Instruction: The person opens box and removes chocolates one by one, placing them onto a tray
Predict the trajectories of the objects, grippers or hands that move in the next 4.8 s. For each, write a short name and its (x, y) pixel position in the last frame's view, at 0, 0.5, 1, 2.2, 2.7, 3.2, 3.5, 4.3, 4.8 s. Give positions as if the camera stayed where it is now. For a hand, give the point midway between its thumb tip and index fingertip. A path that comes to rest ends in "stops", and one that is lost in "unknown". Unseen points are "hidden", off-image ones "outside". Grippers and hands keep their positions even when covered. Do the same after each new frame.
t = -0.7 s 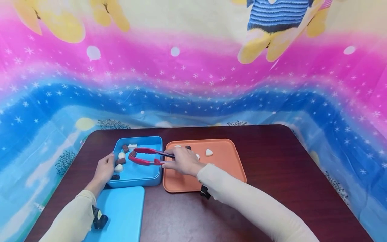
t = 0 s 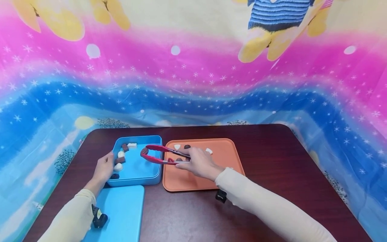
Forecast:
red tongs: (165, 155) (177, 157) (191, 160) (230, 169) (231, 170) (231, 172) (230, 173) (226, 163) (214, 159)
brown oval chocolate: (145, 151) (155, 152) (167, 155) (205, 162) stops
right hand: (177, 159) (190, 161) (204, 165) (242, 173) (242, 174) (242, 178) (242, 178) (238, 169) (226, 165)

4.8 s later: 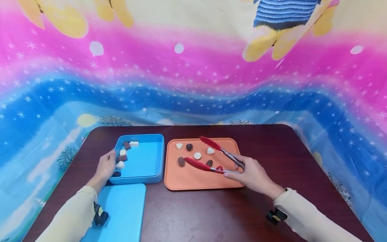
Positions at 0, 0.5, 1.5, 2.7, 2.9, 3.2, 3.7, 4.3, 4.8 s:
red tongs: (216, 159) (199, 158) (173, 157) (154, 159) (151, 159) (148, 161) (143, 166) (136, 168) (136, 169)
right hand: (228, 165) (210, 162) (184, 159) (164, 163) (161, 159) (157, 161) (152, 165) (146, 169) (147, 168)

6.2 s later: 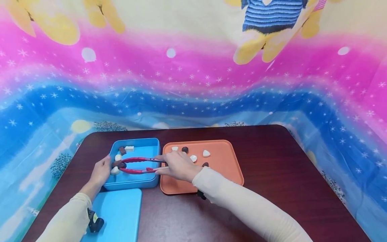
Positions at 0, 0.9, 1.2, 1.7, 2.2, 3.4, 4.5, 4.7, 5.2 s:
red tongs: (143, 165) (162, 161) (172, 159) (190, 158) (207, 158) (237, 156) (234, 160) (235, 159) (227, 156)
dark round chocolate: (122, 165) (138, 157) (147, 156) (164, 153) (182, 150) (216, 145) stops
right hand: (156, 166) (175, 164) (184, 164) (202, 163) (219, 164) (248, 161) (246, 166) (247, 164) (240, 163)

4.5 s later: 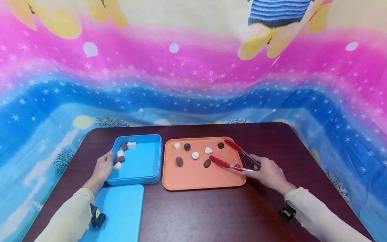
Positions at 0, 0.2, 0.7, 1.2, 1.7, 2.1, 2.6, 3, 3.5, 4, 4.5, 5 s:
red tongs: (237, 158) (237, 156) (230, 154) (222, 155) (211, 153) (197, 153) (181, 155) (170, 155) (157, 153) (152, 151) (150, 147) (148, 146)
right hand: (248, 164) (250, 161) (243, 161) (235, 160) (223, 159) (207, 161) (191, 164) (178, 159) (165, 157) (161, 155) (158, 150) (156, 149)

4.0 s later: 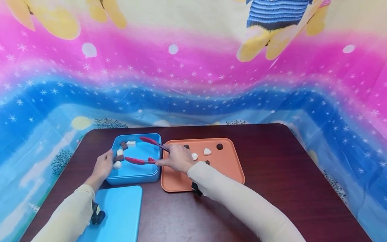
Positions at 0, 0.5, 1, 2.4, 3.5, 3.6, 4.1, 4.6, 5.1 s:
red tongs: (151, 152) (149, 148) (147, 147) (151, 147) (188, 162) (190, 163) (209, 167) (229, 168) (242, 173)
white rectangular chocolate: (131, 144) (131, 144) (131, 144) (131, 140) (162, 153) (164, 154) (182, 154) (203, 154) (217, 159)
right hand: (160, 156) (157, 151) (155, 150) (161, 153) (198, 169) (201, 170) (220, 173) (240, 175) (253, 179)

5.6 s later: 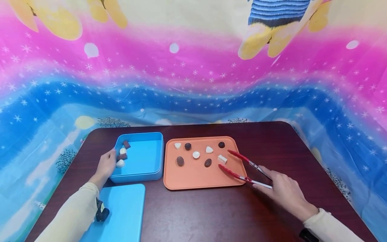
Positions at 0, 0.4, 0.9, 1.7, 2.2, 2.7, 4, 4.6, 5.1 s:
red tongs: (246, 170) (245, 165) (230, 160) (191, 157) (164, 158) (142, 163) (135, 166) (135, 166) (143, 161)
right hand: (258, 176) (257, 171) (244, 169) (202, 163) (175, 163) (153, 164) (148, 171) (146, 171) (153, 166)

